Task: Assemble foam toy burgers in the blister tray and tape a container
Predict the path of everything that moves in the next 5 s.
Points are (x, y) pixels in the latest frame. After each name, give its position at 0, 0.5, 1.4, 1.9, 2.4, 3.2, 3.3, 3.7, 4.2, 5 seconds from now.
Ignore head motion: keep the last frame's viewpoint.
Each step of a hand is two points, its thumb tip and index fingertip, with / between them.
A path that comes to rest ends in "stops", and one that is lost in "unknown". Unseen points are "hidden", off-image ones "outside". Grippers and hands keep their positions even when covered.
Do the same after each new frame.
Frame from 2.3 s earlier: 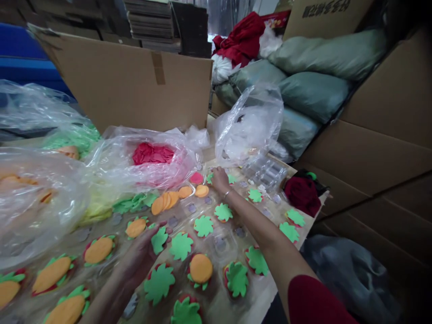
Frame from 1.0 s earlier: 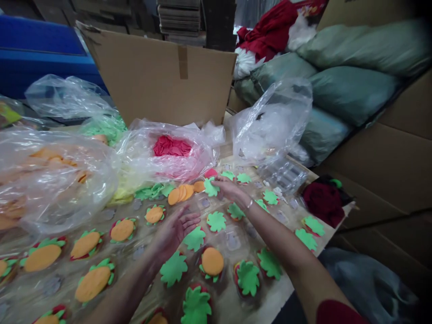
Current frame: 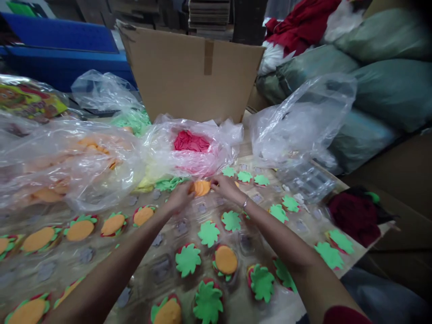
green foam lettuce leaf: hidden hidden hidden hidden hidden (186, 180) (190, 180) (192, 187) (194, 181) (193, 185)
small stack of orange foam discs: (201, 188) (198, 188) (198, 181) (180, 187) (177, 209) (163, 180) (164, 180) (163, 186) (163, 187) (159, 187)
left hand: (194, 194)/(196, 187) (201, 195)/(196, 183) (198, 183)/(197, 185) (181, 179)/(186, 183) (177, 193)/(184, 196) (164, 184)/(168, 175) (164, 184)/(165, 170) (165, 190)/(165, 183) (164, 190)/(165, 182) (162, 190)/(160, 176)
right hand: (214, 184)/(213, 185) (205, 183)/(200, 182) (213, 186)/(213, 183) (213, 187)/(213, 188) (185, 200)/(183, 200) (191, 178)/(189, 177) (195, 177)/(192, 175) (197, 186)/(195, 185) (198, 181)/(194, 179) (191, 192)/(190, 193)

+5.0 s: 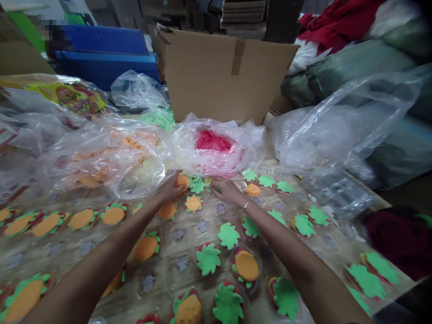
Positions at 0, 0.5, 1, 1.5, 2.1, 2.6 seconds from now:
small stack of orange foam discs: (183, 182) (179, 175) (194, 172) (196, 176) (197, 179) (199, 179)
left hand: (185, 185)/(183, 172) (182, 172)/(178, 158) (194, 177)/(190, 164) (190, 182)/(188, 177) (189, 188)/(186, 179) (193, 194)/(193, 186)
right hand: (213, 190)/(211, 191) (198, 166)/(195, 165) (202, 171)/(197, 166) (203, 185)/(199, 172) (208, 190)/(205, 175) (229, 187)/(223, 184)

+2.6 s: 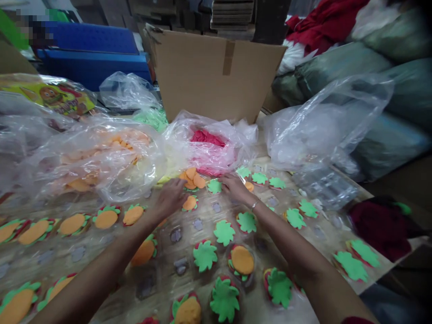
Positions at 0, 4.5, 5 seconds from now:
right hand: (224, 185)/(217, 183) (250, 211)/(244, 210) (233, 250)/(226, 248)

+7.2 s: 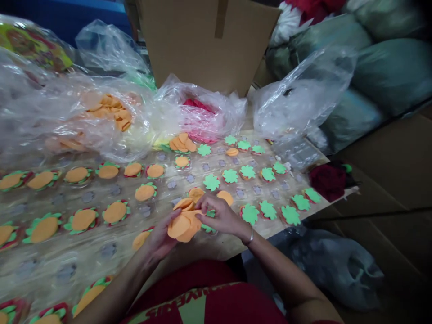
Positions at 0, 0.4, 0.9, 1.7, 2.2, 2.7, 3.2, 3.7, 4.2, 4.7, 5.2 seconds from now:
large bunch of orange foam discs: (184, 222) (191, 212) (195, 211) (191, 214) (188, 214) (188, 214) (188, 213) (191, 211) (195, 211) (191, 206) (190, 199)
orange foam disc: hidden (205, 204) (210, 205) (223, 187) (212, 184) (214, 182) (210, 183) (209, 181) (211, 180) stops
orange foam disc: hidden hidden hidden hidden hidden hidden hidden hidden hidden (198, 192) (196, 176)
left hand: (184, 211)/(189, 207) (190, 199)/(197, 197) (200, 204)/(196, 197) (196, 205)/(192, 197) (194, 205)/(192, 198) (194, 205)/(193, 198) (194, 204)/(193, 197) (197, 204)/(195, 196) (200, 204)/(200, 196) (196, 200)/(194, 187) (192, 190)/(191, 183)
right hand: (198, 214)/(206, 214) (200, 206)/(206, 204) (208, 204)/(207, 205) (218, 188)/(216, 189) (210, 179)/(210, 182) (216, 179)/(210, 174) (211, 179)/(206, 178) (210, 182)/(206, 179) (201, 186)/(201, 187) (197, 194)/(198, 188) (196, 172)/(194, 169)

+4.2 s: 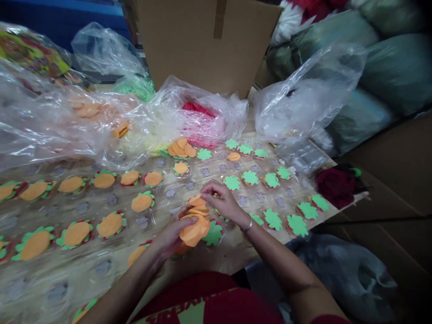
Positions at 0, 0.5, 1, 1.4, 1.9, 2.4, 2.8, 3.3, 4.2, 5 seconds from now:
large bunch of orange foam discs: (194, 225) (190, 219) (189, 212) (190, 212) (186, 211) (189, 211) (212, 237) (211, 237) (210, 236) (223, 268)
orange foam disc: hidden (198, 204) (196, 187) (202, 179) (202, 153) (206, 154) stops
orange foam disc: hidden hidden hidden hidden hidden hidden (219, 210) (231, 190) (233, 181) (233, 181)
orange foam disc: hidden hidden hidden hidden hidden hidden hidden hidden (221, 211) (253, 223)
left hand: (200, 218)/(199, 207) (195, 213)/(193, 198) (191, 202)/(191, 192) (189, 200)/(193, 195) (186, 202)/(189, 193) (189, 201)/(193, 198) (218, 220)/(220, 219) (218, 223)/(219, 223) (215, 223)/(218, 218) (225, 266)/(226, 251)
right hand: (201, 197)/(201, 198) (196, 206)/(198, 199) (196, 181)/(193, 177) (206, 169)/(207, 172) (202, 153)/(200, 150) (207, 196)/(190, 190) (227, 206)/(219, 204) (232, 187)/(231, 183) (225, 213)/(222, 209) (257, 223)/(255, 212)

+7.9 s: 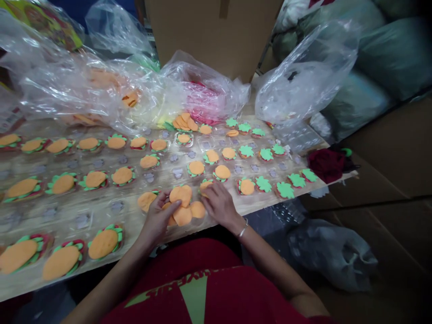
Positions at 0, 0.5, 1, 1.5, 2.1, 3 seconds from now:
large bunch of orange foam discs: (182, 206) (193, 200) (215, 202) (215, 202) (222, 213) (232, 199)
orange foam disc: (197, 210) (226, 196) (264, 182) (264, 181) (270, 178) (270, 178)
left hand: (184, 200)/(178, 194) (196, 198)/(189, 189) (221, 199)/(216, 190) (224, 198)/(217, 188) (230, 205)/(225, 197) (242, 197)/(236, 187)
right hand: (203, 199)/(200, 194) (232, 192)/(229, 194) (268, 185)/(268, 180) (276, 187)/(273, 180) (287, 183)/(287, 179) (266, 191)/(267, 190)

